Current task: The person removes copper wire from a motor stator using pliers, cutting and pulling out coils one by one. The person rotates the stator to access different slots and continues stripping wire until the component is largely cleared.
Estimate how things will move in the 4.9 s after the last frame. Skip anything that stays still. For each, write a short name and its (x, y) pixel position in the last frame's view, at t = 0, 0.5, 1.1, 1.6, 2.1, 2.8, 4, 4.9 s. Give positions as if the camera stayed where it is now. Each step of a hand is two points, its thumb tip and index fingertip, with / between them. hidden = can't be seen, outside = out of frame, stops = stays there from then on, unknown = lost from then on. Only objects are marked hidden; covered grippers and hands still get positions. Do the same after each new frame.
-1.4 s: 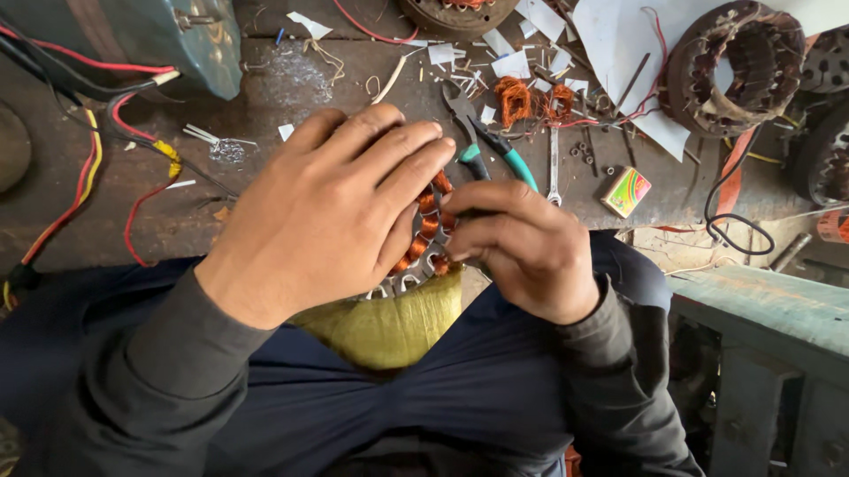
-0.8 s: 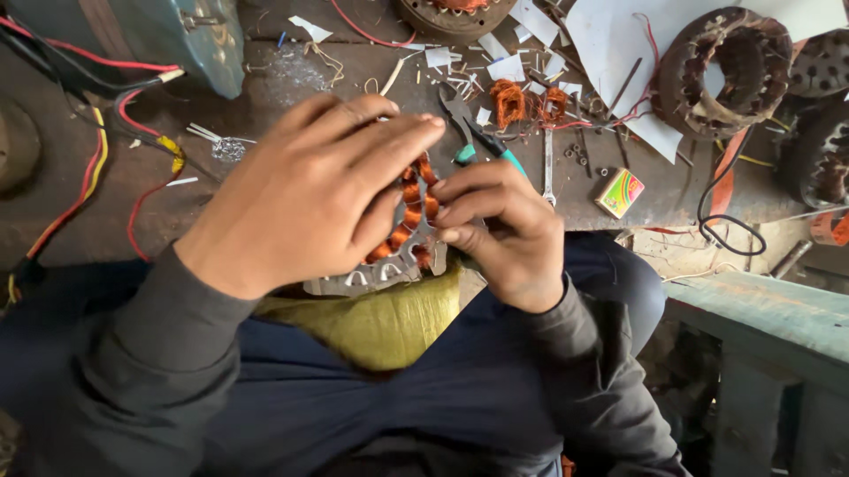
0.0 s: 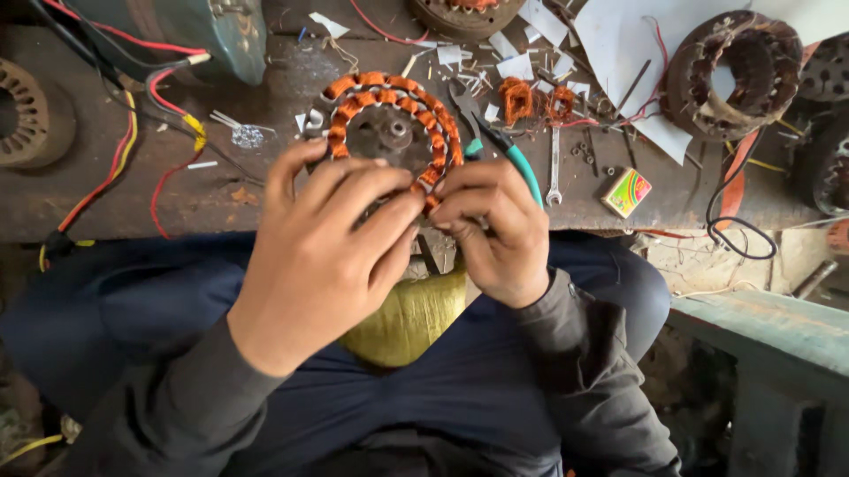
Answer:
stator with copper coils: (387, 150) (367, 165) (359, 165) (352, 165) (349, 169) (348, 168) (362, 165) (365, 159)
left hand: (408, 230)/(410, 205) (385, 249)/(375, 238) (394, 259)/(382, 223) (381, 248)/(374, 239) (381, 247)/(373, 237) (376, 240)/(373, 232) (397, 246)/(391, 235) (433, 234)/(389, 119)
right hand: (443, 212)/(444, 208) (431, 234)/(412, 237) (418, 229)/(416, 235) (418, 230)/(408, 237) (416, 229)/(412, 235) (424, 227)/(410, 229) (428, 214)/(430, 223) (455, 198)/(457, 182)

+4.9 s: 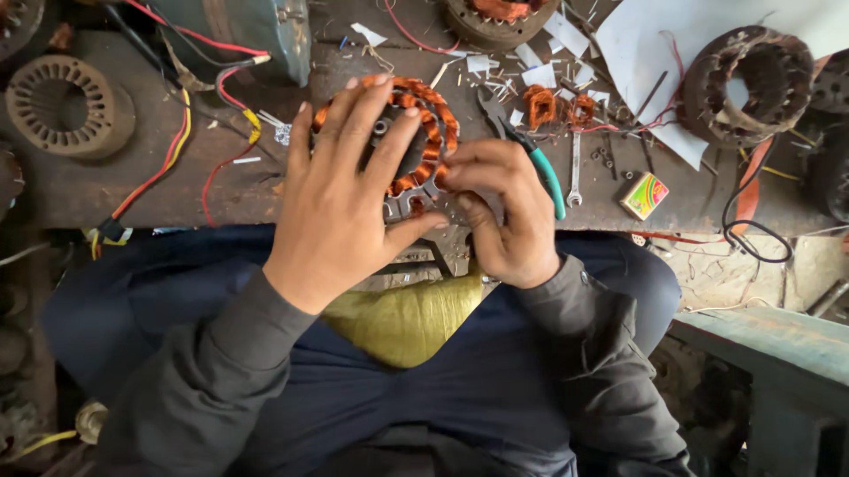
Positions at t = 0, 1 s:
green-handled cutting pliers: (515, 140) (580, 195)
left hand: (445, 223)/(408, 110) (450, 212)/(409, 132)
right hand: (468, 188)/(472, 172) (568, 237)/(568, 222)

